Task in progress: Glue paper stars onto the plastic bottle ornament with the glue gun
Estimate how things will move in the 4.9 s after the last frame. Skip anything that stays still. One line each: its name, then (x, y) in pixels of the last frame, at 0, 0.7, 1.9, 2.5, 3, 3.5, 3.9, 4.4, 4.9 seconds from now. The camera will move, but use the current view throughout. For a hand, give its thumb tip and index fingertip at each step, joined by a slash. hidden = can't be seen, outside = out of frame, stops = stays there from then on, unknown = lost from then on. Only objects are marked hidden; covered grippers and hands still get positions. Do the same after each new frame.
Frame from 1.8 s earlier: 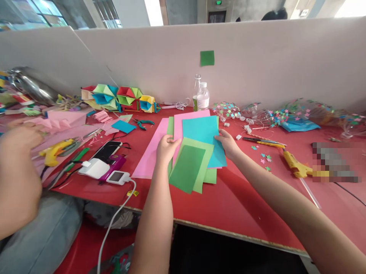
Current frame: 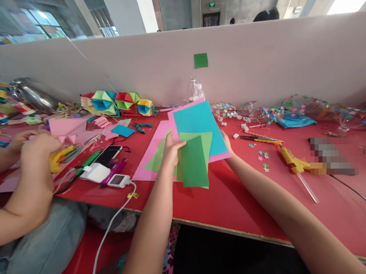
small dark green and light green paper sheets: (194, 161) (211, 184) (249, 179) (248, 176) (251, 177) (265, 175) (264, 178) (252, 178) (251, 177)
blue and pink paper sheets: (198, 129) (233, 170) (268, 195) (264, 194) stops
pink pencil: (263, 137) (263, 137) (263, 137) (263, 137) (316, 132) (279, 156) (283, 162) (284, 167) (264, 180)
left hand: (187, 141)/(178, 130) (214, 161)/(215, 145) (240, 179)/(243, 164) (241, 175)/(242, 167) (238, 172)/(242, 167) (245, 166)/(248, 167) (246, 171)/(248, 164) (240, 178)/(242, 162) (236, 182)/(238, 162)
right hand: (211, 132)/(210, 131) (267, 167)/(262, 164) (265, 159)/(257, 155) (277, 141)/(280, 137) (310, 130)/(305, 128) (307, 147)/(302, 149) (260, 159)/(256, 163) (268, 155)/(262, 153) (253, 190)/(248, 168)

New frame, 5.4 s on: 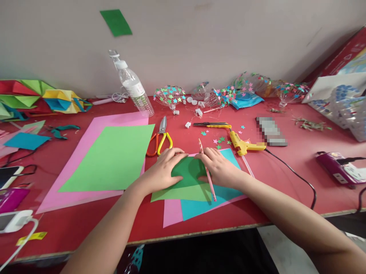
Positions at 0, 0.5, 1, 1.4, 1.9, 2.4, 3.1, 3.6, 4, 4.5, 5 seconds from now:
small dark green and light green paper sheets: (187, 177) (217, 141) (208, 181) (212, 178) (212, 178) (212, 178) (212, 178) (212, 178) (212, 178) (212, 178) (211, 174)
pink pencil: (208, 170) (263, 130) (228, 161) (239, 155) (245, 147) (239, 152) (229, 153) (221, 155) (205, 166) (207, 164) (210, 169)
left hand: (181, 175)/(190, 156) (177, 159)/(178, 150) (181, 165)/(187, 153) (185, 181)/(194, 171) (187, 178)/(196, 169) (187, 178)/(196, 168) (190, 176)/(198, 166) (183, 159)/(188, 154) (191, 171)/(195, 159) (186, 163)/(192, 156) (198, 184)/(203, 174)
right hand: (199, 176)/(196, 161) (237, 133)/(240, 124) (220, 155)/(217, 152) (227, 149)/(223, 152) (235, 139)/(229, 141) (230, 139)/(225, 140) (222, 144)/(217, 145) (216, 145)/(219, 146) (200, 154)/(202, 152) (196, 152)/(202, 153) (197, 155)/(194, 156)

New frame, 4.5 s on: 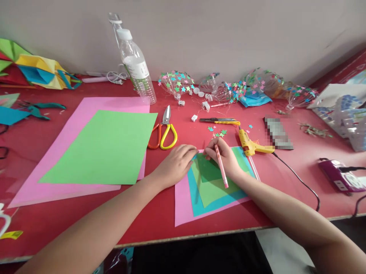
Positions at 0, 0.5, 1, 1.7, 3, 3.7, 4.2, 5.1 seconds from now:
pink pencil: (221, 163) (222, 169) (231, 158) (227, 151) (235, 155) (235, 157) stops
left hand: (193, 159)/(199, 152) (204, 183)/(209, 172) (203, 184)/(206, 171) (200, 184)/(203, 172) (203, 186)/(205, 173) stops
right hand: (207, 149)/(212, 150) (207, 152)/(203, 152) (204, 159)/(203, 156) (204, 151)/(207, 152) (207, 162)/(209, 164) (206, 158)/(209, 160) (208, 160)/(212, 161) (208, 162)/(212, 163)

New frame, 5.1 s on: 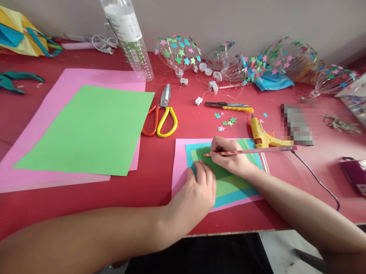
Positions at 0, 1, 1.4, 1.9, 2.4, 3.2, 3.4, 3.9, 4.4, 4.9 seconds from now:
pink pencil: (249, 151) (243, 154) (245, 154) (250, 153) (251, 153) (250, 157) (249, 158) (247, 154) (240, 143) (260, 148)
left hand: (205, 182)/(208, 166) (204, 182)/(208, 167) (205, 182)/(208, 167) (205, 182)/(209, 167) (204, 182)/(208, 166) (205, 182)/(208, 167) (205, 182)/(208, 167) (204, 182)/(208, 166) (204, 182)/(208, 166) (198, 177)/(205, 164)
right hand: (213, 155)/(218, 156) (207, 155)/(212, 157) (209, 154)/(214, 156) (213, 152)/(218, 154) (214, 152)/(219, 154) (212, 157)/(217, 159) (211, 158)/(215, 160) (211, 156)/(215, 157) (214, 144)/(218, 148) (216, 150)/(215, 147)

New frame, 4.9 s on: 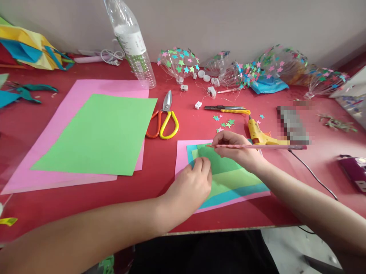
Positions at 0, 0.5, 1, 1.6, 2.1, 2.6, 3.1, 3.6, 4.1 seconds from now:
pink pencil: (256, 147) (246, 154) (246, 153) (245, 153) (246, 153) (250, 153) (251, 153) (247, 156) (244, 158)
left hand: (199, 176)/(206, 164) (198, 180)/(204, 169) stops
right hand: (215, 150)/(214, 148) (212, 159)/(214, 159) (212, 159)/(215, 160) (211, 156)/(215, 158) (212, 154)/(216, 156) (214, 156)/(219, 157) (216, 159)/(220, 159) (211, 158)/(215, 160) (208, 158)/(212, 160)

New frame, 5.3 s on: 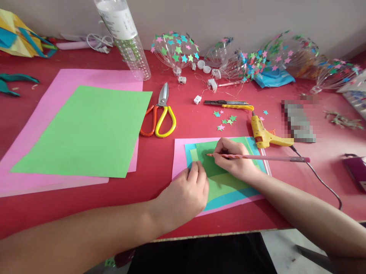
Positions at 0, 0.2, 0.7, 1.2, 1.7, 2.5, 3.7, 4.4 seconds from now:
pink pencil: (257, 157) (256, 159) (253, 163) (252, 159) (257, 149) (254, 156) (254, 155) (257, 154)
left hand: (197, 183)/(203, 172) (197, 182)/(203, 171) (198, 182)/(204, 171) (198, 182)/(204, 171) (198, 182)/(203, 170) (197, 155)/(201, 158) (198, 161)/(201, 152) (198, 161)/(201, 152)
right hand: (216, 155)/(221, 158) (215, 158)/(220, 159) (213, 161)/(216, 163) (212, 160)/(216, 162) (215, 148)/(220, 153) (215, 161)/(216, 162) (214, 155)/(217, 158) (218, 160)/(221, 160)

